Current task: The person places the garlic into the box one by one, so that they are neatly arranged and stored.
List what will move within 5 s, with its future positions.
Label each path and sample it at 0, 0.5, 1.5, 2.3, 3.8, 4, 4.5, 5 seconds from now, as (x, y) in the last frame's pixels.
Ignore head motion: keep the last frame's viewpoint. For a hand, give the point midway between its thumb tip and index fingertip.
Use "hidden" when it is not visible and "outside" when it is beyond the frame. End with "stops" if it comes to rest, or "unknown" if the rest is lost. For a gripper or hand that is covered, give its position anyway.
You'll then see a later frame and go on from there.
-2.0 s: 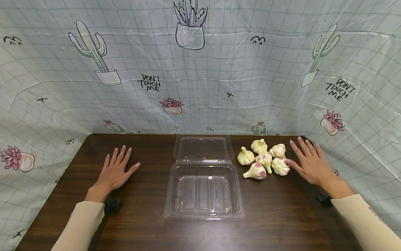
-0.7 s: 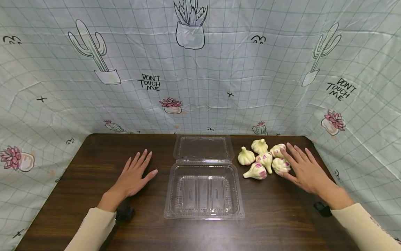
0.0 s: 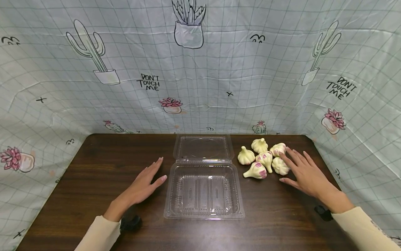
white garlic bulb with purple marks: (281, 166) (281, 166) (280, 168) (281, 168) (256, 167) (250, 168) (238, 170) (228, 172)
left hand: (166, 166) (170, 171) (174, 175) stops
right hand: (280, 165) (280, 166) (281, 168) (281, 167) (254, 166) (249, 167) (236, 169) (227, 172)

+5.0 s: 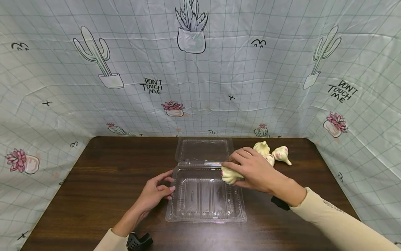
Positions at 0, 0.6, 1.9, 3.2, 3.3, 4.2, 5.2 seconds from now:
white garlic bulb with purple marks: (230, 175) (219, 178) (200, 184) (193, 188) (192, 187) (190, 185) (189, 185)
right hand: (229, 175) (219, 178) (201, 183) (194, 187) (194, 186) (192, 183) (201, 175)

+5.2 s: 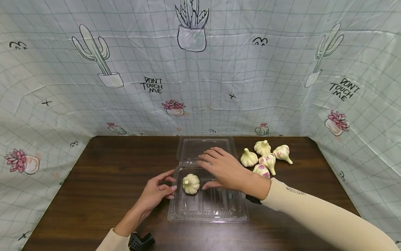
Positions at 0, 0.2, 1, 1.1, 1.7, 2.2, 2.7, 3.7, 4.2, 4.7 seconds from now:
right hand: (202, 174) (209, 172) (250, 168) (254, 168) (259, 172) (260, 174) (260, 175) (258, 172) (259, 173) (257, 171)

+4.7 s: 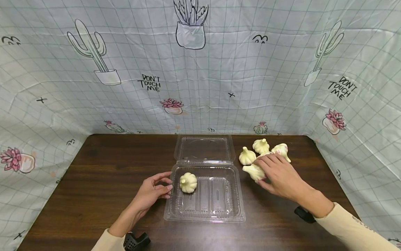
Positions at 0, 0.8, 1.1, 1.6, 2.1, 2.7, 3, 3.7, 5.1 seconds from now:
white garlic bulb with purple marks: (256, 172) (246, 166) (237, 166) (222, 170) (214, 173) (209, 179) (207, 181) stops
right hand: (256, 170) (243, 165) (236, 167) (222, 170) (213, 173) (209, 179) (207, 181) (207, 185) (208, 181)

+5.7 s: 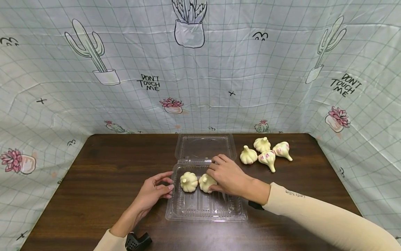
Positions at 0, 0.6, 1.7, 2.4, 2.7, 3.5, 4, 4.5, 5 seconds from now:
white garlic bulb with purple marks: (268, 158) (268, 158) (268, 158) (268, 158) (268, 158) (268, 162) (268, 164) (268, 166) (269, 168)
right hand: (210, 181) (212, 181) (245, 161) (266, 160) (267, 159) (272, 159) (270, 161) (267, 161) (268, 165)

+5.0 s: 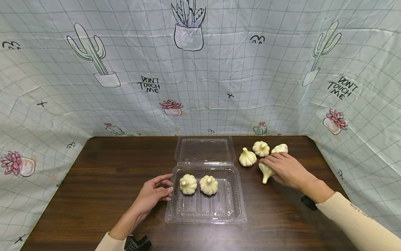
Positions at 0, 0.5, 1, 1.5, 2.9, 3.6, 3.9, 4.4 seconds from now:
white garlic bulb with purple marks: (268, 170) (265, 167) (260, 167) (255, 168) (228, 182) (211, 192) (204, 195) (196, 200)
right hand: (267, 167) (264, 166) (258, 165) (255, 166) (228, 181) (210, 189) (203, 193) (196, 198)

